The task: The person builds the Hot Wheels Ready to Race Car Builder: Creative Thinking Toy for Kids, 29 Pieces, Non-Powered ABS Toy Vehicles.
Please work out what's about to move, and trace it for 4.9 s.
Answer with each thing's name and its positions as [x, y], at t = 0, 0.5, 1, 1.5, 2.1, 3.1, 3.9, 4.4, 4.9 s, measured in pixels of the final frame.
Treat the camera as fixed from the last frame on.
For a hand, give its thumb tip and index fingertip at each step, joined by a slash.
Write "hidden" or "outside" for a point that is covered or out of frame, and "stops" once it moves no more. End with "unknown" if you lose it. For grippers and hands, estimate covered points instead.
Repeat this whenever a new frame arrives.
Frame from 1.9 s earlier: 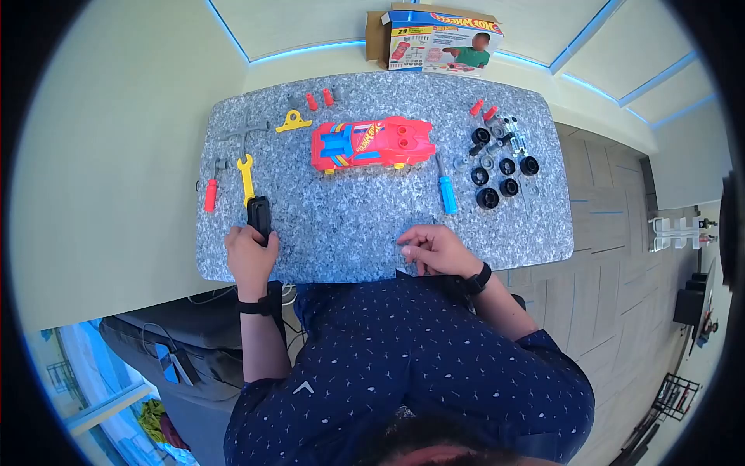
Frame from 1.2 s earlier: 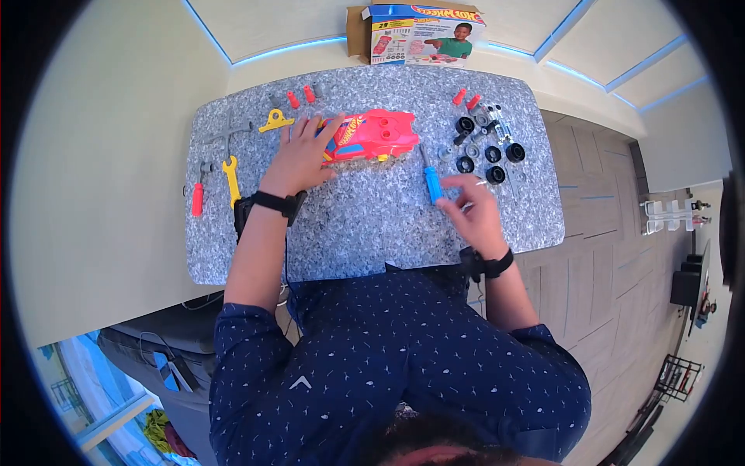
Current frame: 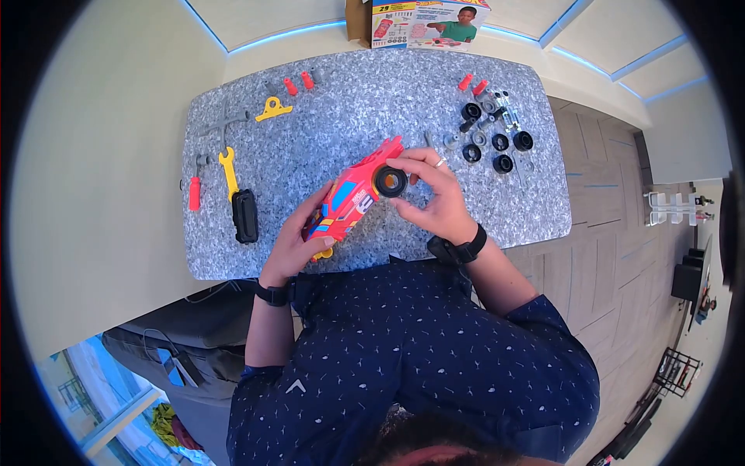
black toy wheel: [390, 182] [388, 182] [388, 183] [389, 198] [380, 181] [374, 202] stops
black wheel rim: [471, 153] [471, 153] [471, 153] [472, 159] [391, 176] [376, 201] stops
left hand: [334, 241]/[328, 186] [332, 241]/[331, 186] [332, 241]/[330, 187] [318, 238]/[328, 184] [314, 213]/[321, 172] [384, 214]/[371, 173] [377, 216]/[371, 174] [381, 220]/[373, 177] [383, 221]/[371, 177]
right hand: [395, 204]/[391, 165] [393, 204]/[389, 167] [459, 162]/[466, 136] [470, 163]/[473, 148] [393, 175]/[388, 161] [378, 208]/[373, 193] [379, 218]/[375, 187] [445, 161]/[452, 141] [451, 144]/[464, 120]

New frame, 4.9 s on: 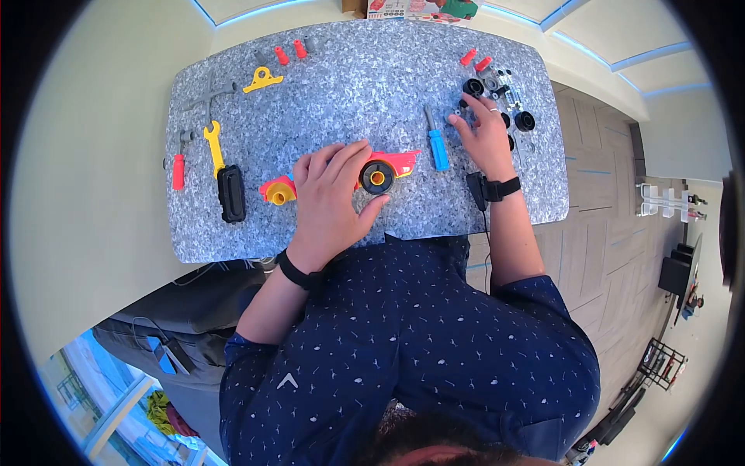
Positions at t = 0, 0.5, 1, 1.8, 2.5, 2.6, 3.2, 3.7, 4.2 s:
red toy car body: [357, 169] [359, 171] [360, 170] [355, 181] [294, 202] stops
blue-handled screwdriver: [438, 148] [438, 148] [438, 144] [444, 149] [392, 188] [395, 191] [397, 193] [403, 182] [399, 183]
black plastic screw: [464, 103] [389, 178] [380, 178] [379, 182] hidden hidden hidden hidden hidden
left hand: [380, 198]/[368, 151] [380, 194]/[372, 150] [393, 200]/[373, 155] [402, 207]/[384, 155] [388, 198]/[387, 181] [387, 197]/[387, 178] [386, 198]/[387, 174] stops
right hand: [451, 119]/[466, 95] [393, 188]/[379, 177] [426, 158]/[450, 137] [441, 161]/[450, 116] [383, 208]/[372, 171] [387, 212]/[377, 175] [378, 217]/[371, 172] [391, 209]/[389, 164] [392, 212]/[387, 169]

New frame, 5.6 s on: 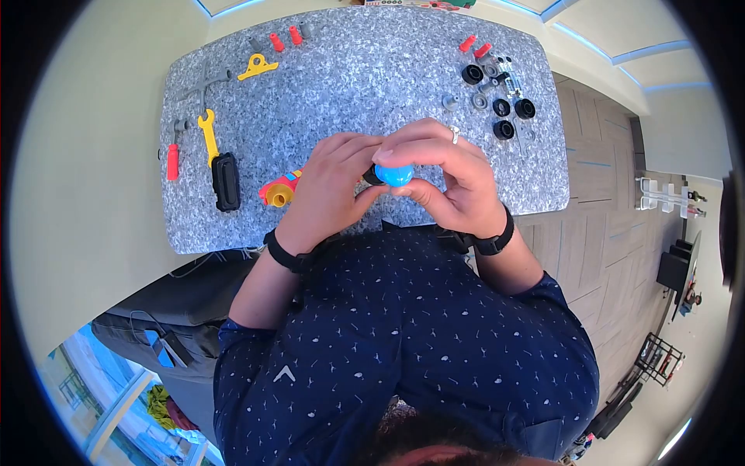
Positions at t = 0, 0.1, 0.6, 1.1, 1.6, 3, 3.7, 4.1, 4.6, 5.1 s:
red toy car body: [289, 186] [287, 186] [342, 166] [379, 156] [388, 144] [405, 156] [405, 155] [404, 155] [402, 155] [418, 146]
blue-handled screwdriver: [395, 174] [394, 175] [530, 119] [520, 129] [371, 186] [499, 96] [506, 112] [490, 113] [510, 126] [374, 169]
black toy wheel: [371, 175] [371, 176] [377, 165] [418, 155] [419, 152] [449, 157] stops
black toy wheel: [504, 129] [504, 129] [504, 129] [508, 119] [331, 185] [351, 177] [352, 177] [351, 177] [350, 178] [346, 183]
black wheel rim: hidden hidden [377, 165] [418, 155] [419, 152] [449, 157] stops
gray wheel rim: [480, 101] [480, 101] [480, 101] [480, 101] [480, 101] [480, 101] [480, 101] [477, 105] [470, 115] [333, 190]
black plastic screw: hidden hidden [378, 166] [420, 157] hidden [451, 158] stops
left hand: [383, 193]/[388, 149] [378, 197]/[386, 145] [315, 194]/[308, 152] [358, 192]/[348, 139] [343, 213]/[319, 163] [371, 192]/[367, 150] [376, 199]/[366, 148] [366, 202]/[355, 152] [363, 198]/[356, 154] [363, 202]/[354, 159]
right hand: [393, 192]/[381, 161] [393, 196]/[380, 163] [519, 113]/[521, 97] [502, 131]/[511, 109] [344, 208]/[340, 172] [486, 93]/[491, 77] [487, 111]/[499, 99] [479, 110]/[485, 100] [478, 121]/[481, 111] [356, 180]/[357, 168]

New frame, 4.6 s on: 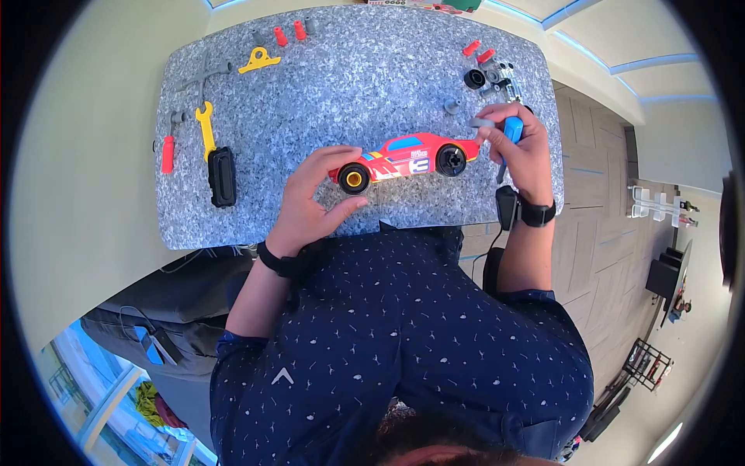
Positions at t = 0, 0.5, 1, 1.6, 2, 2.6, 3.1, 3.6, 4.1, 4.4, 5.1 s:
red toy car body: [405, 157] [421, 149] [416, 148] [389, 160] [404, 157] [397, 153] [419, 145] [463, 149] stops
blue-handled screwdriver: [512, 133] [378, 170] [372, 181] [423, 170] [494, 119] [444, 165] [389, 174] [383, 169] [355, 171] [343, 184] [355, 184]
gray wheel rim: [483, 122] [352, 185] [349, 183] [352, 180] [354, 181] [357, 180] [354, 184] [351, 188] hidden hidden hidden
gray plastic screw: [486, 93] [486, 93] [486, 93] [486, 93] [486, 94] [400, 174] [351, 180] hidden hidden hidden hidden
left hand: [364, 199]/[360, 154] [364, 203]/[357, 158] [361, 201]/[352, 155] [361, 201]/[354, 153] [364, 211]/[356, 153] [360, 197]/[359, 147] [355, 193]/[354, 157] [371, 202]/[359, 163] [354, 192]/[360, 169] [356, 196]/[360, 168] [354, 201]/[353, 158]
right hand: [482, 127]/[485, 117] [358, 180]/[361, 168] [355, 187]/[351, 173] [389, 172]/[388, 146] [479, 118]/[484, 91] [409, 169]/[396, 167] [353, 184]/[354, 174] [417, 163]/[353, 155] [363, 197]/[333, 181] [357, 213]/[340, 188] [357, 208]/[342, 190]

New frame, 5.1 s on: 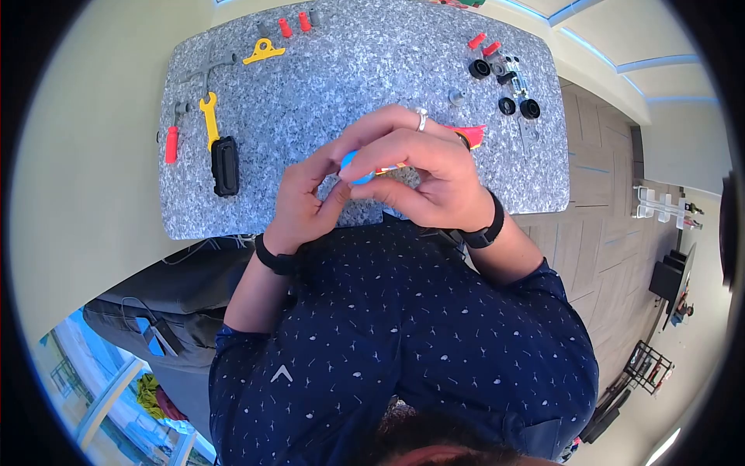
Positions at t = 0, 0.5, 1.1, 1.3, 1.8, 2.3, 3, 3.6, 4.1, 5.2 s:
red toy car body: [463, 136] [398, 161] [461, 135] [461, 135] [438, 135] [412, 150] [391, 157] [374, 115] [378, 128] [393, 144]
blue-handled screwdriver: [356, 168] [349, 160] [353, 171] [346, 174] [361, 169] [564, 106] [543, 111] [528, 134] [429, 152] [519, 108]
black toy wheel: [462, 142] [463, 143] [461, 142] [461, 142] [458, 148] [457, 152] [438, 162] [411, 138] hidden hidden
black toy wheel: hidden hidden hidden hidden hidden [360, 174] [328, 167] [331, 149] hidden hidden
black toy wheel: [530, 108] [530, 108] [530, 108] [530, 108] [530, 108] [530, 108] [534, 105] [493, 116] [386, 146] [363, 172]
black wheel rim: hidden hidden hidden hidden hidden [457, 152] [438, 162] hidden hidden hidden
gray wheel rim: hidden hidden hidden hidden hidden [360, 174] [328, 167] hidden hidden hidden
black plastic screw: hidden hidden hidden hidden hidden [459, 154] [438, 164] hidden hidden hidden
gray plastic screw: hidden hidden hidden hidden hidden [360, 173] [329, 168] hidden hidden hidden
left hand: [356, 189]/[356, 145] [352, 183]/[355, 142] [355, 187]/[359, 143] [361, 191]/[363, 149] [368, 187]/[366, 153] [372, 191]/[379, 144] [408, 178]/[432, 134] [360, 144]/[324, 109] [359, 170]/[327, 132] [371, 201]/[361, 146]
right hand: [358, 193]/[343, 173] [358, 177]/[340, 157] [360, 191]/[344, 174] [363, 185]/[346, 174] [363, 190]/[357, 172] [544, 94]/[552, 80] [525, 107]/[538, 92] [476, 144]/[499, 118] [384, 177]/[387, 121] [501, 108]/[512, 96]

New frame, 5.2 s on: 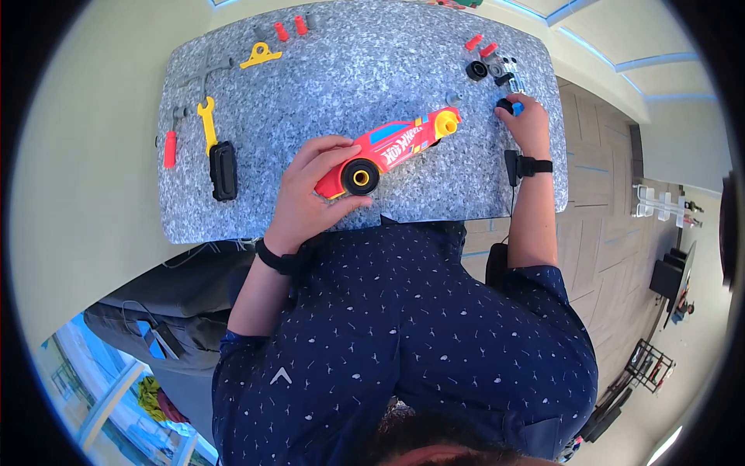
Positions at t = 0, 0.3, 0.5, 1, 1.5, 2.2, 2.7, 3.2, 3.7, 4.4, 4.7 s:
red toy car body: [390, 148] [390, 146] [385, 147] [366, 144] [376, 142] [391, 145] [389, 147] [379, 154] [333, 182] stops
blue-handled screwdriver: [517, 110] [525, 112] [446, 147] [398, 174] [397, 170] [508, 99] [476, 138] [412, 158] [376, 166] [375, 169] [373, 149]
black wheel rim: [504, 107] [496, 104] [411, 157] [362, 173] [364, 174] [361, 175] [363, 176] [359, 173] hidden hidden hidden
black plastic screw: [503, 79] [503, 79] [503, 79] [503, 79] [503, 79] [502, 79] [440, 132] [362, 173] hidden hidden hidden
left hand: [368, 205]/[357, 150] [364, 200]/[357, 148] [367, 198]/[361, 150] [366, 196]/[358, 147] [365, 198]/[361, 149] [363, 197]/[358, 150] [371, 205]/[366, 150] [376, 207]/[365, 148] [369, 192]/[358, 156] [363, 181]/[357, 149] [358, 181]/[357, 154]
right hand: [499, 109]/[509, 97] [499, 105]/[501, 95] [415, 151]/[409, 136] [375, 189]/[360, 161] [370, 198]/[367, 160] [492, 93]/[501, 72] [439, 138]/[419, 130] [382, 162]/[363, 146] [397, 168]/[331, 159] [366, 178]/[332, 154] [364, 173]/[322, 148]

